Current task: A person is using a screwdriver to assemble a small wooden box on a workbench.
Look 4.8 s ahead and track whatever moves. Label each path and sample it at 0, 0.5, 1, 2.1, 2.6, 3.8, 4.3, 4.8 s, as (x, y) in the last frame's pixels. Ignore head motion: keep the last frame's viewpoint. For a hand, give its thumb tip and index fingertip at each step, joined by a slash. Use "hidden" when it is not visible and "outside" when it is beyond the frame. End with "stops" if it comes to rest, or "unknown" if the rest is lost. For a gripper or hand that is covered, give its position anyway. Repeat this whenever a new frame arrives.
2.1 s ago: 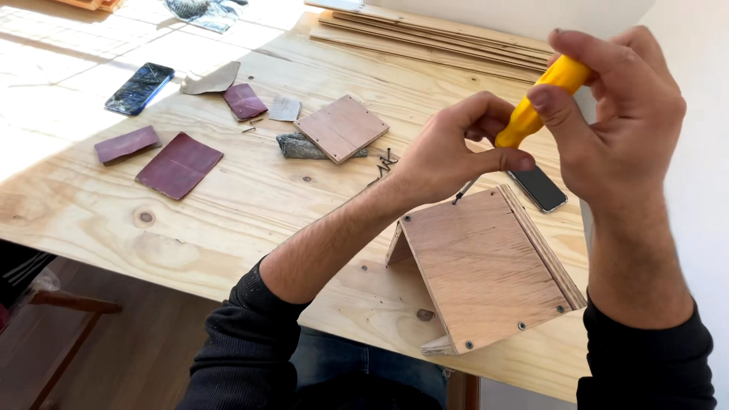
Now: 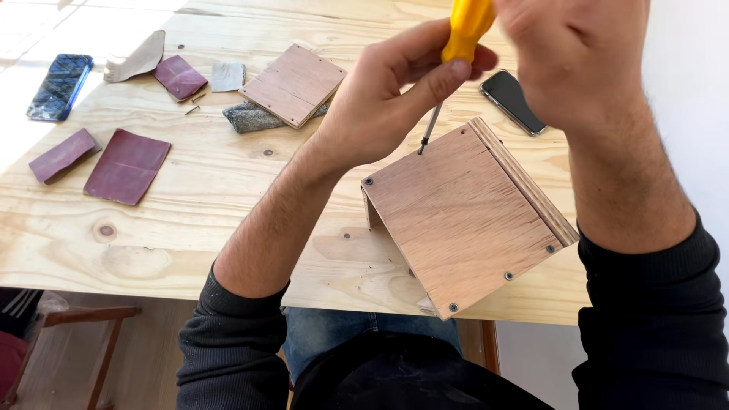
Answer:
yellow-handled screwdriver: (459, 48) hidden hidden (387, 98) (354, 112) (310, 133) (310, 129) (320, 133)
small dark screw: hidden (426, 139) (379, 127) (362, 129) stops
left hand: (471, 73)/(485, 32) (423, 150)/(435, 143) (377, 118)/(364, 120) (377, 169)/(385, 157) (373, 169)/(379, 165) (373, 178)/(376, 174) (371, 177)/(372, 171) (134, 14)/(163, 15)

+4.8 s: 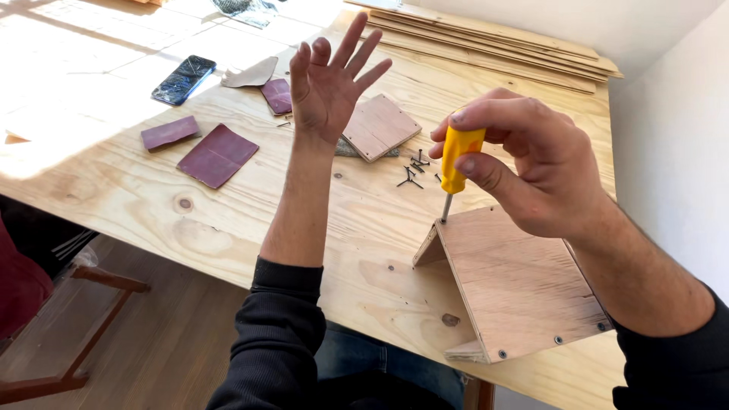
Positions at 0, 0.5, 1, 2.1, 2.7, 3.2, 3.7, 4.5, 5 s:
yellow-handled screwdriver: (456, 169) (458, 170) (471, 162) (477, 144) (458, 147) (450, 150) (454, 150) (469, 145) (455, 148)
left hand: (309, 50)/(325, 55) (323, 46)/(330, 53) (388, 90)/(399, 93) (487, 187)/(457, 153) (482, 177)/(480, 131) (478, 177)/(461, 146) (471, 192)/(451, 147) (471, 167)/(467, 145) (460, 179)/(468, 147)
right hand: (462, 160)/(458, 126) (459, 165)/(463, 125) (465, 151)/(470, 108) (441, 151)/(479, 88) (438, 132)/(441, 92) (436, 121)/(438, 89) (439, 127)/(429, 82) (476, 123)/(481, 84) (474, 136)/(438, 84)

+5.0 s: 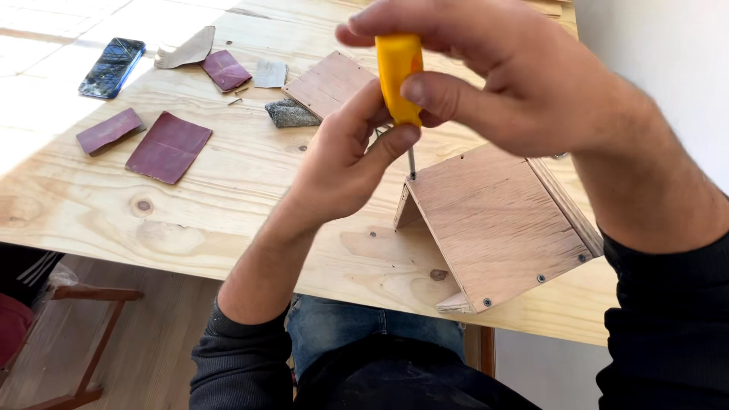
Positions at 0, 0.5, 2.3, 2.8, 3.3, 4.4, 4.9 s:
yellow-handled screwdriver: (403, 100) (415, 100) hidden (667, 130) (724, 234) (666, 242) (713, 241)
left hand: (417, 134)/(421, 96) (426, 128)/(422, 113) (423, 177)/(406, 175) (419, 173)/(413, 172) (431, 179)/(386, 179) (418, 157)/(380, 174) (372, 132)/(368, 133)
right hand: (419, 82)/(366, 22) (428, 83)/(386, 16) unknown

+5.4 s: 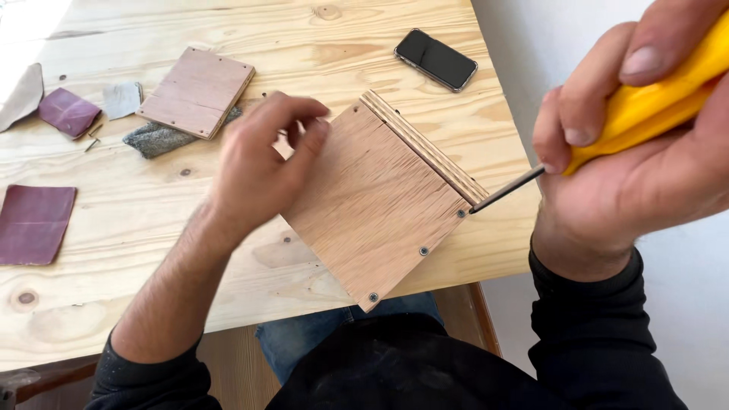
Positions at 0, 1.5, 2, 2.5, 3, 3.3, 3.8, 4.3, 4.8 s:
yellow-handled screwdriver: (604, 137) (551, 161) (536, 150) (525, 148) (533, 178) (521, 134) (567, 143) (544, 144) (562, 142)
left hand: (322, 127)/(324, 115) (476, 204)/(483, 213) (476, 213)/(469, 210) (477, 213)/(461, 204) (483, 214)/(474, 199) (514, 175)/(528, 168) (590, 197)/(547, 133) (562, 200)/(557, 152) (567, 209)/(550, 137)
right hand: outside/(644, 69) (550, 108)/(623, 67) (459, 157)/(612, 2) (508, 161)/(583, 15) (557, 131)/(627, 90) (459, 140)/(525, 35) (571, 57)/(649, 29) (581, 101)/(565, 2) (546, 146)/(610, 18)

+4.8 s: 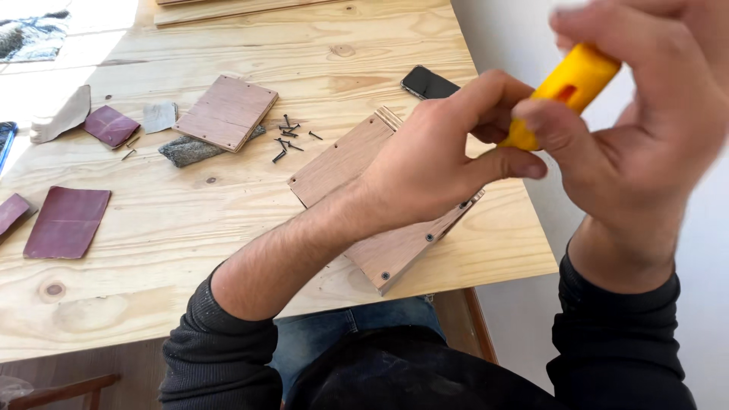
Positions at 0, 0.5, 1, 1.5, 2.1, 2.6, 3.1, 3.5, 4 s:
yellow-handled screwdriver: (538, 117) (526, 129) (525, 126) (533, 139) (539, 124) (538, 116) (538, 110) stops
small dark screw: (464, 204) (459, 207) (455, 209) (451, 215) (446, 221) (448, 226) stops
left hand: (546, 171)/(531, 119) (556, 185)/(502, 135) (556, 190)/(522, 132) (550, 178)/(566, 94) (524, 147)/(551, 104) (527, 145)/(541, 102) (541, 153)/(541, 114) (524, 140)/(548, 113) (529, 140)/(550, 108)
right hand: (524, 111)/(564, 30) (526, 124)/(593, 37) (561, 79)/(592, 47) (601, 103)/(590, 38) (643, 61)/(573, 36) (599, 64)/(570, 2) (546, 77)/outside (604, 71)/(580, 10) (621, 79)/(595, 12)

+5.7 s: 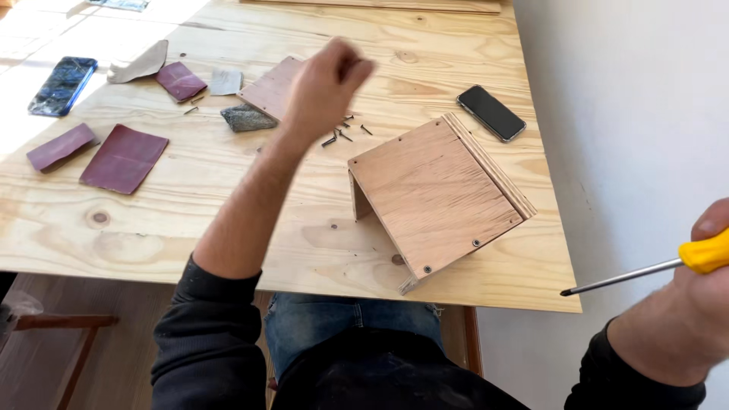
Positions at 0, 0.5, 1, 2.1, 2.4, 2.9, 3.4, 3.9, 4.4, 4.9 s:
yellow-handled screwdriver: hidden (619, 192) (607, 190) (580, 178) (575, 203) (577, 219) (570, 221) (578, 219) (563, 214) (553, 219)
left hand: (375, 75)/(356, 84) (332, 142)/(326, 142) (330, 140)/(325, 142) (557, 216)/(557, 209) (560, 229)/(564, 200) (561, 237)/(545, 241) (558, 241)/(554, 248) (551, 229)/(522, 249) (552, 233)/(539, 248) (544, 235)/(527, 254)

